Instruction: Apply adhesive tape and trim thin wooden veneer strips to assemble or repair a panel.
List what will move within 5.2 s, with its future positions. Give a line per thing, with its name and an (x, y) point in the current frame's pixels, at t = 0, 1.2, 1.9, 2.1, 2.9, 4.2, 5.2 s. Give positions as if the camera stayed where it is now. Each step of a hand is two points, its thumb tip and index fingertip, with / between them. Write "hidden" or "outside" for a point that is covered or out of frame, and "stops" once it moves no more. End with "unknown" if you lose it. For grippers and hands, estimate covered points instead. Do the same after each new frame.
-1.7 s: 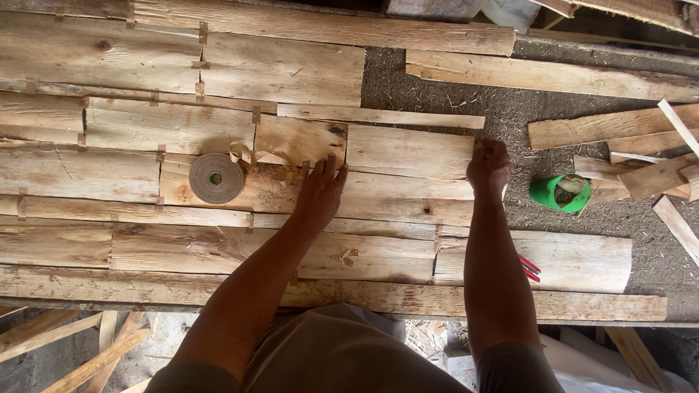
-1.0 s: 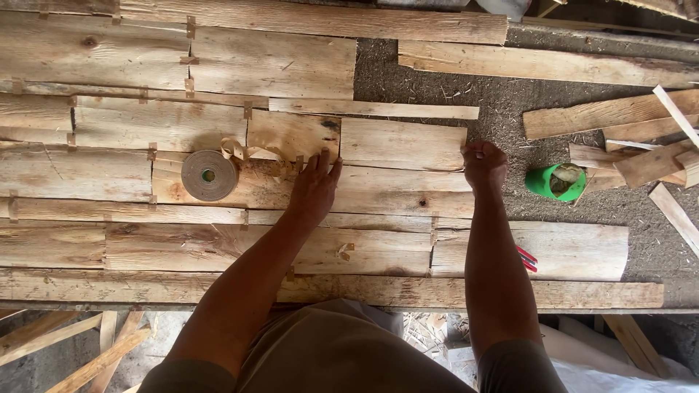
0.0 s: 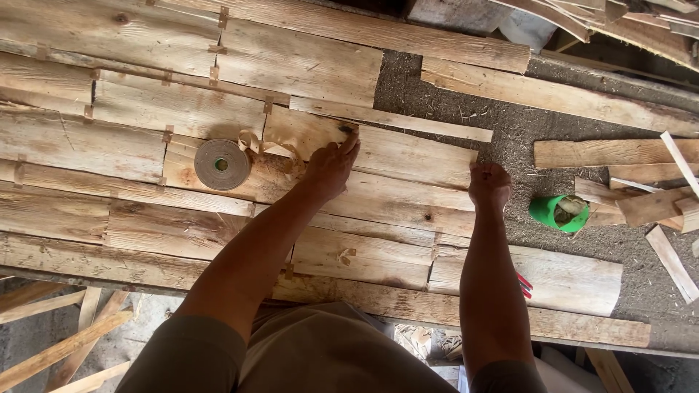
pale rectangular veneer piece: (415, 157) (400, 132) stops
long narrow veneer strip: (391, 119) (394, 124) (392, 125) (393, 126) (395, 125) (373, 120) (351, 89)
left hand: (342, 194)/(357, 140) (362, 169)/(345, 114) (362, 171)/(344, 115) (362, 171)/(345, 115) (364, 167)/(346, 125) (360, 169)/(341, 129) (359, 169)/(341, 134)
right hand: (471, 164)/(476, 172) (445, 128)/(436, 125) (442, 128)/(435, 131) (442, 128)/(435, 129) (434, 130)/(436, 133) (446, 120)/(441, 114) (406, 103)/(402, 108)

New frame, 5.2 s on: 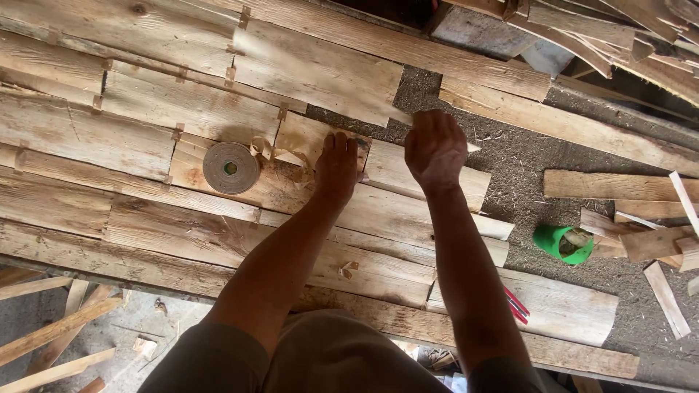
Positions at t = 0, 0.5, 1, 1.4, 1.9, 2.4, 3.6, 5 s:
pale rectangular veneer piece: (404, 172) (404, 172) (404, 172) (429, 179) (424, 178) (426, 177) stops
long narrow veneer strip: (366, 102) (446, 146) (414, 149) (410, 144) (406, 144) (409, 138) stops
left hand: (365, 180)/(351, 144) (366, 180)/(346, 139) (364, 177)/(341, 129) (366, 182)/(342, 128) (367, 184)/(343, 129) (367, 182)/(352, 127) (364, 180)/(357, 121) (369, 173)/(369, 126)
right hand: (420, 121)/(416, 125) (415, 138)/(417, 138) (385, 141)/(386, 146) (395, 143)/(392, 146) (468, 174)/(465, 170) (500, 174)/(504, 171) (500, 184)/(499, 183) (483, 179)/(486, 185)

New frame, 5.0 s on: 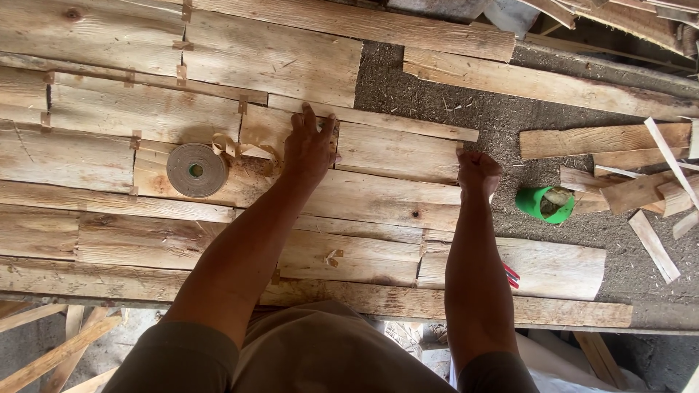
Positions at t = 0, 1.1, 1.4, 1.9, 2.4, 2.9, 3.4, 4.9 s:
red utility knife: (509, 274) (509, 274) (509, 274) (509, 274) (509, 274) (492, 272) (495, 272) (301, 143)
left hand: (340, 160)/(333, 111) (341, 157)/(332, 110) (339, 157)/(325, 122) (334, 152)/(336, 127) (319, 144)/(335, 126) (317, 145)/(333, 127) (316, 140)/(333, 126) (314, 142)/(322, 121)
right hand: (459, 151)/(463, 157) (404, 184)/(436, 158) (406, 181)/(436, 158) (405, 181)/(435, 156) (435, 187)/(471, 170) (485, 269)/(495, 252) (485, 256)/(494, 256) (333, 173)/(338, 140)

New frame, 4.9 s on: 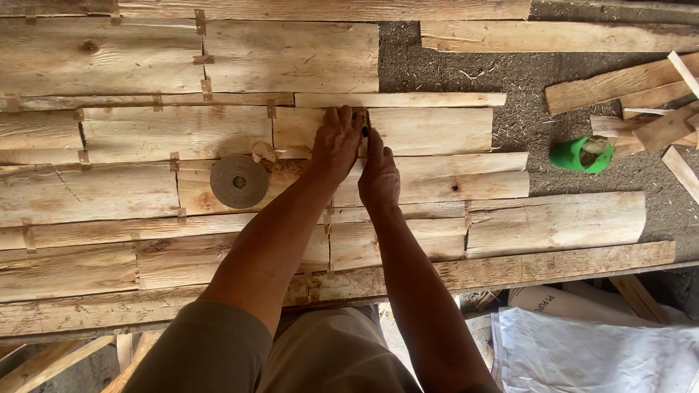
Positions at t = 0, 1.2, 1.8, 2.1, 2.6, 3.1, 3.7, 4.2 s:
red utility knife: (367, 135) (367, 130) (367, 139) (367, 142) (369, 152) (372, 157) (381, 154) (376, 137)
left hand: (351, 133)/(356, 111) (349, 134)/(352, 115) (352, 132)/(353, 112) (352, 133)/(353, 114) (354, 134)/(355, 112) (361, 144)/(357, 118) (365, 147)/(362, 118) (370, 151)/(363, 119)
right hand: (375, 162)/(376, 128) (375, 155)/(373, 120) (374, 160)/(370, 130) (374, 164)/(371, 136) (376, 172)/(372, 146) (381, 176)/(376, 151) (385, 177)/(386, 151) (379, 158)/(384, 132)

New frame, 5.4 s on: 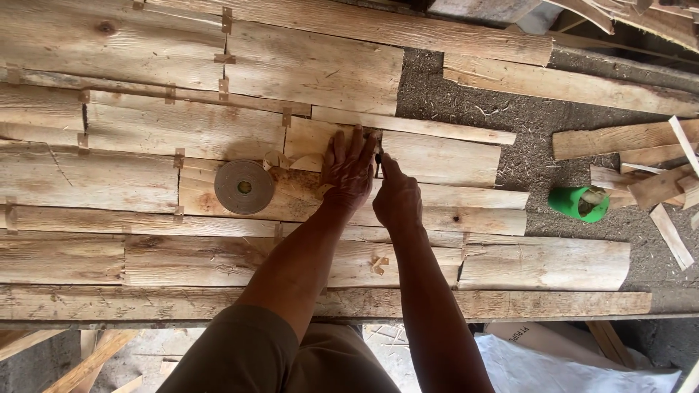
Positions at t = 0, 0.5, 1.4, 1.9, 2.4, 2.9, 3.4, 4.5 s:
red utility knife: (380, 159) (382, 176) (383, 149) (381, 147) (380, 169) (386, 174) (381, 155) (387, 157)
right hand: (387, 182)/(381, 154) (389, 197)/(386, 169) (384, 172)/(388, 146) (388, 167)/(385, 145) (388, 189)/(383, 161) (388, 195)/(385, 171) (384, 175)/(386, 147) (388, 180)/(391, 154)

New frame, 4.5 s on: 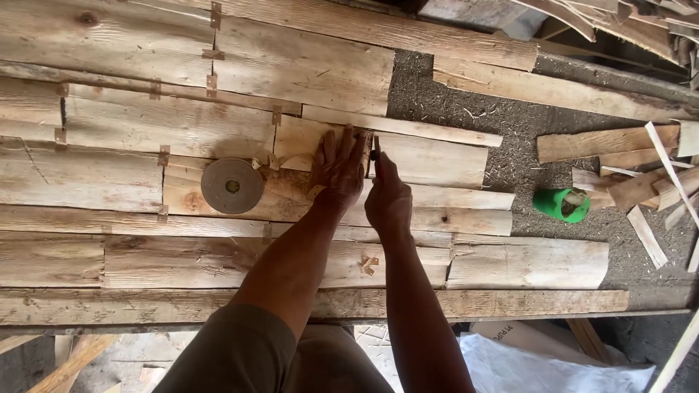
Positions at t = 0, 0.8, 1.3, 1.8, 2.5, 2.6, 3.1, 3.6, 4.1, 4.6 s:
red utility knife: (377, 156) (370, 162) (371, 185) (370, 151) (373, 170) (377, 155) (367, 159) (365, 172) (453, 190) (377, 164)
left hand: (361, 163)/(365, 131) (363, 157)/(367, 129) (361, 163)/(363, 134) (357, 160)/(366, 131) (357, 162)/(362, 131) (357, 155)/(361, 128) (357, 156)/(365, 128) (358, 158)/(361, 127) (356, 154)/(357, 126) (353, 154)/(345, 123)
right hand: (378, 179)/(381, 153) (377, 181)/(372, 156) (378, 203)/(374, 179) (374, 170)/(374, 147) (379, 187)/(373, 166) (381, 177)/(378, 153) (372, 171)/(369, 152) (376, 194)/(368, 165) (443, 200)/(454, 193) (382, 178)/(383, 156)

